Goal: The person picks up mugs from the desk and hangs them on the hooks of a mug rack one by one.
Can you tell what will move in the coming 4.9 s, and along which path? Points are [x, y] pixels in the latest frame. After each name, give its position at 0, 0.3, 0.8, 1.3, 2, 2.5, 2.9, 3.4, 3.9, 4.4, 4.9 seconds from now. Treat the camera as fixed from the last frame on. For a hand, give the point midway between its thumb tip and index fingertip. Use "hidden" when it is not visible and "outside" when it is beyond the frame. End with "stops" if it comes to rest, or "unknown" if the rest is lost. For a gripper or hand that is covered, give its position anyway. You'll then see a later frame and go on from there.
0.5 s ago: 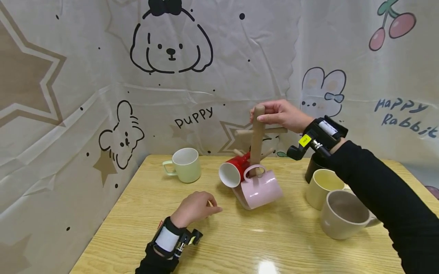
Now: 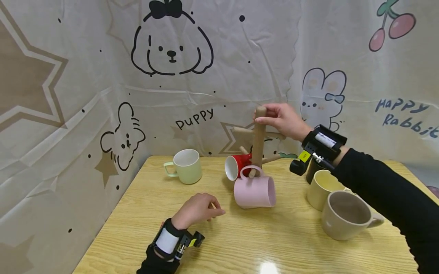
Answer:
left hand: [217, 209] [218, 209] [217, 208] [217, 208] [216, 208] [217, 209] [216, 209] [215, 208] [209, 201] [187, 185] [160, 160]
right hand: [250, 119] [253, 121] [252, 122] [252, 119] [251, 118] [248, 118] [265, 111] [296, 148] [284, 188] [280, 194] [279, 196]

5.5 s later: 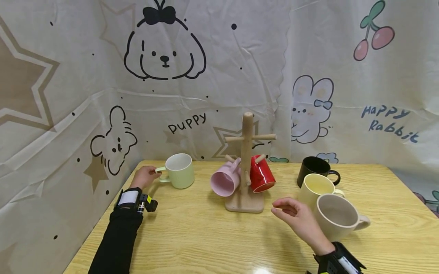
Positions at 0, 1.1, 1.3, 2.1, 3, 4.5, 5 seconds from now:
light green ribbed mug: [180, 170] [182, 178] [188, 182] [226, 203] [260, 220] [268, 221] [271, 208]
left hand: [158, 174] [158, 174] [162, 177] [196, 191] [228, 208] [218, 197] [213, 194]
right hand: [266, 203] [267, 202] [269, 199] [273, 196] [276, 192] [261, 208] [266, 197]

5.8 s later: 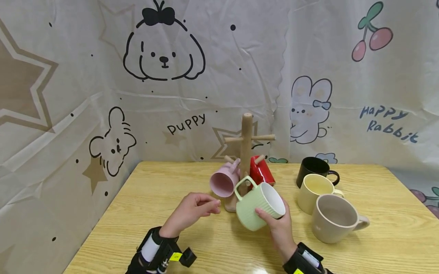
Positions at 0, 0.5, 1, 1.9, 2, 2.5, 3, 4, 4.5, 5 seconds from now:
light green ribbed mug: [260, 206] [253, 203] [252, 201] stops
large beige mug: [334, 218] [334, 218] [334, 218] [334, 218] [334, 218] [334, 218] [334, 218] [334, 218] [333, 217] [326, 211]
left hand: [216, 200] [218, 203] [219, 204] [218, 205] [217, 204] [214, 203] [203, 204] [195, 204] stops
right hand: [259, 198] [254, 199] [252, 198] [271, 190] [274, 188] [283, 176] [286, 194] [347, 214] [348, 216] [344, 209]

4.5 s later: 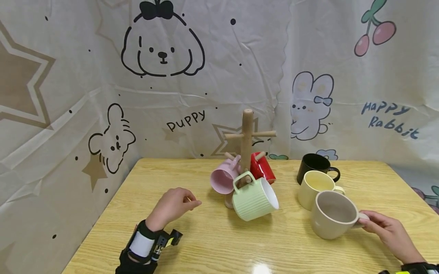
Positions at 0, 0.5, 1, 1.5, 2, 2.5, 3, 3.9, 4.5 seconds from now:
large beige mug: [334, 215] [328, 209] [309, 199] [268, 201] [245, 203] [243, 206] [241, 211] [234, 215] [233, 214]
left hand: [195, 202] [196, 201] [196, 201] [196, 202] [196, 202] [196, 201] [203, 188] [231, 199] [229, 197]
right hand: [348, 212] [344, 206] [328, 195] [290, 194] [268, 196] [265, 196] [263, 199] [255, 203] [257, 201]

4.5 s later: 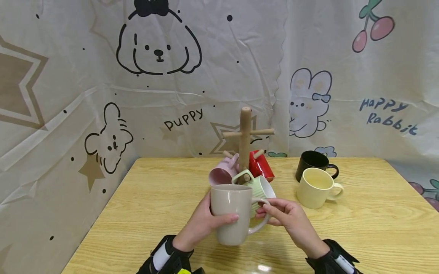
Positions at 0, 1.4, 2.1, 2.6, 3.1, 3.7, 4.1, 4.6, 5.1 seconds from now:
large beige mug: [231, 214] [208, 153] [217, 154] [224, 153] stops
left hand: [228, 196] [199, 148] [211, 149] [212, 148] [212, 149] [207, 149] [188, 155] [185, 167] [184, 184]
right hand: [256, 199] [291, 178] [289, 177] [287, 178] [286, 179] [289, 177] [294, 175] [293, 175] [289, 178]

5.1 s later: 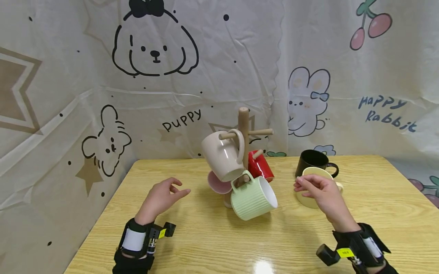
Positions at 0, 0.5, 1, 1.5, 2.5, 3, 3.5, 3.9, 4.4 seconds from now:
left hand: [183, 186] [181, 194] [182, 196] [185, 198] [186, 199] stops
right hand: [289, 178] [283, 177] [263, 142] [257, 139] [257, 144] [250, 145] [243, 145] [243, 146] [246, 159]

